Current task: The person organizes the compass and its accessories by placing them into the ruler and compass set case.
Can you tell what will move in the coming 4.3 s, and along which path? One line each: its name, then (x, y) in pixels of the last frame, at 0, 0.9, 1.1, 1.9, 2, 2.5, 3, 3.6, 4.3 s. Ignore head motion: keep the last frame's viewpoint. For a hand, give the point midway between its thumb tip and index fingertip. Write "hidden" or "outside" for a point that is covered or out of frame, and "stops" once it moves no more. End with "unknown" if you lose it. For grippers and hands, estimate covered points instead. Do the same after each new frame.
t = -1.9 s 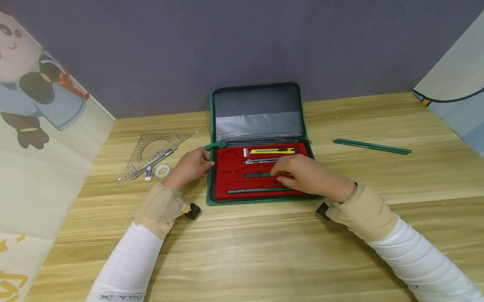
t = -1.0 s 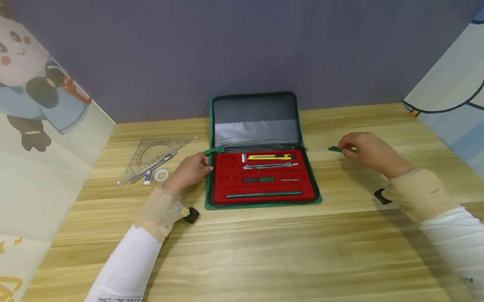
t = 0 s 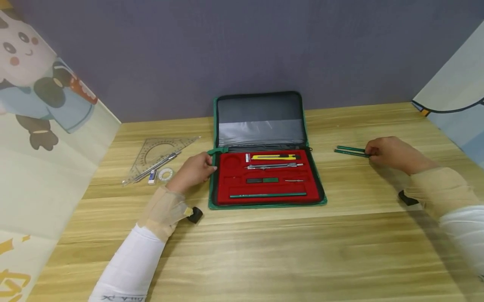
green pencil: (368, 156) (360, 158) (350, 159) (305, 176) (300, 179) (278, 184) (271, 188) (265, 191) (266, 192)
right hand: (374, 157) (364, 164) (356, 163) (313, 178) (307, 180) (285, 187) (275, 192) (267, 194) (267, 194)

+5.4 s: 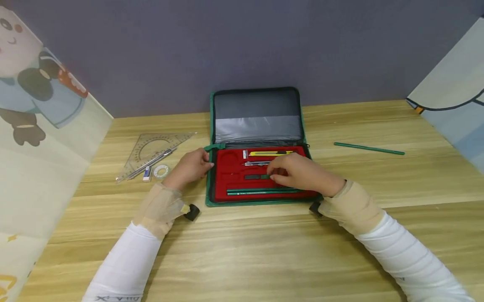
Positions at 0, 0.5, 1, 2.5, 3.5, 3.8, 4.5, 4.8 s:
green pencil: (369, 148) (369, 148) (369, 148) (351, 154) (295, 168) (285, 174) (263, 184) (263, 184)
right hand: (273, 178) (318, 154) (363, 147) (360, 159) (307, 170) (294, 176) (272, 186) (271, 187)

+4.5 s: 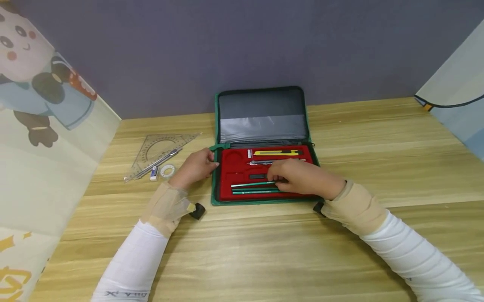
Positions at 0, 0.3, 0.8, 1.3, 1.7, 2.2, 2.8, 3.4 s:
right hand: (277, 185) (275, 186) (276, 186) (276, 187) (275, 188) (283, 172) (303, 151) (316, 153)

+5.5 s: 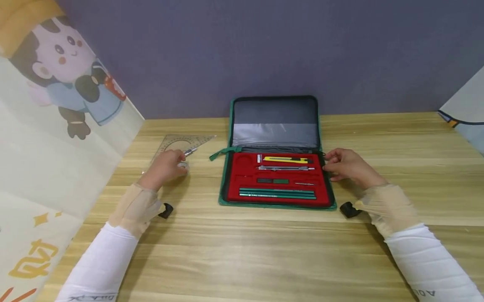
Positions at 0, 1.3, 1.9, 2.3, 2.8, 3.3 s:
small white tape roll: (182, 167) (186, 167) (188, 167) (190, 167) (196, 161) (208, 157)
left hand: (186, 167) (187, 167) (190, 168) (191, 167) (197, 161) (210, 158)

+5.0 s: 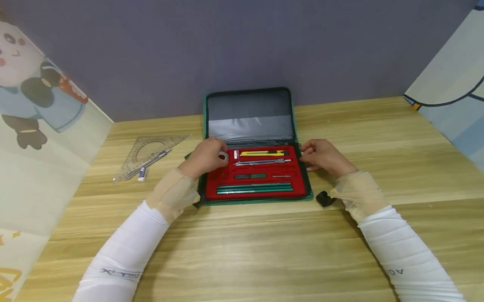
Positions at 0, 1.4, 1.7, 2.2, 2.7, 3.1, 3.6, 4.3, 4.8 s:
blue and white eraser: (142, 174) (142, 174) (142, 174) (142, 172) (142, 171) (142, 170) (145, 170) (167, 164) (192, 167)
left hand: (227, 157) (228, 159) (217, 154) (185, 157) (148, 165) (142, 177) (146, 174) (171, 166) (196, 168)

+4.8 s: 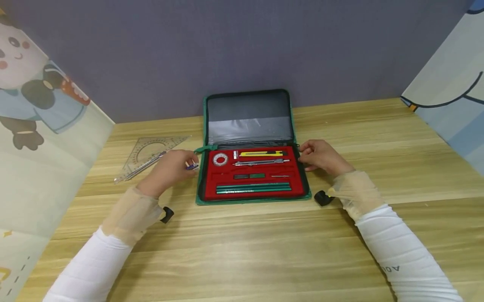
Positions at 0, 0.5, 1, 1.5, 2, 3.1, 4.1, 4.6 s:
blue and white eraser: (192, 167) (213, 169) (220, 174) stops
left hand: (196, 168) (215, 172) (224, 176) (225, 177) (223, 177) (173, 166) (147, 166) (151, 170)

